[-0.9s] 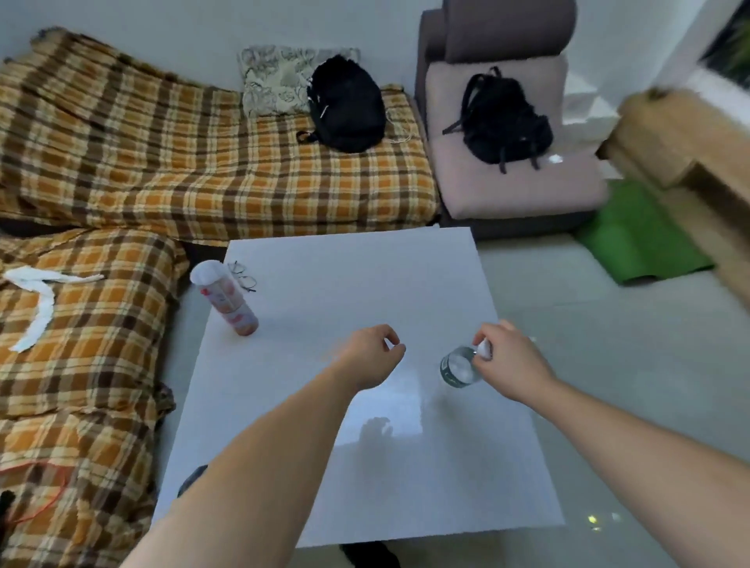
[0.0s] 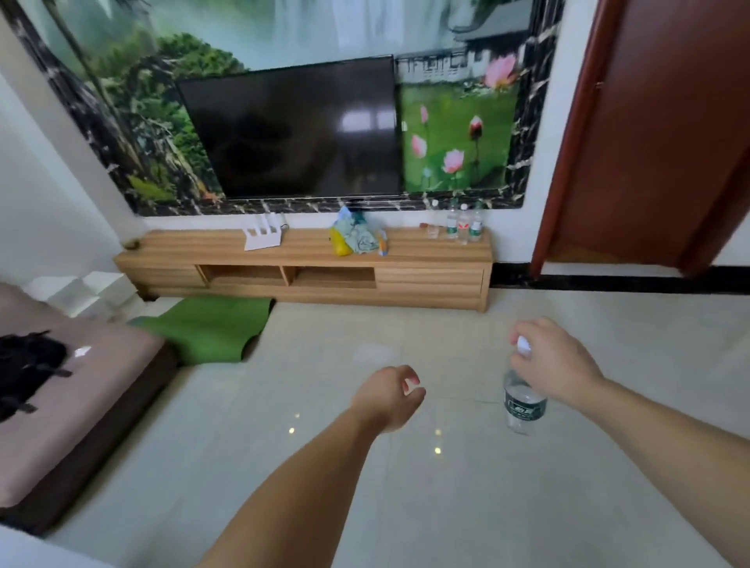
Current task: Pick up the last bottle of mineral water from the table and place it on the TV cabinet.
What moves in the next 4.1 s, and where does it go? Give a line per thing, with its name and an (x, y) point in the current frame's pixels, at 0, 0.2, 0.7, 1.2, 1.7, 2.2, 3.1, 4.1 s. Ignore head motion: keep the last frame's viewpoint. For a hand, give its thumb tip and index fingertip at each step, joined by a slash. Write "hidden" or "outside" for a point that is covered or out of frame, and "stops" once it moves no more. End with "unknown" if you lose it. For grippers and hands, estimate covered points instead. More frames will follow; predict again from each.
clear water bottle with dark green label and white cap: (524, 395) (561, 397) (491, 319) (475, 243) (475, 203) (464, 187) (458, 193) (445, 209)
left hand: (421, 386)/(417, 382) (457, 358)/(450, 353) (428, 294)/(423, 292) (418, 231)/(416, 234) (442, 193)/(440, 196) (429, 178)/(427, 180) (431, 180)/(431, 183) (428, 201)/(428, 204)
right hand: (518, 350)/(512, 344) (554, 341)/(547, 330) (493, 291)/(496, 286) (476, 231)/(478, 229) (473, 194)/(476, 190) (459, 180)/(460, 177) (457, 190)/(455, 190) (444, 209)/(447, 208)

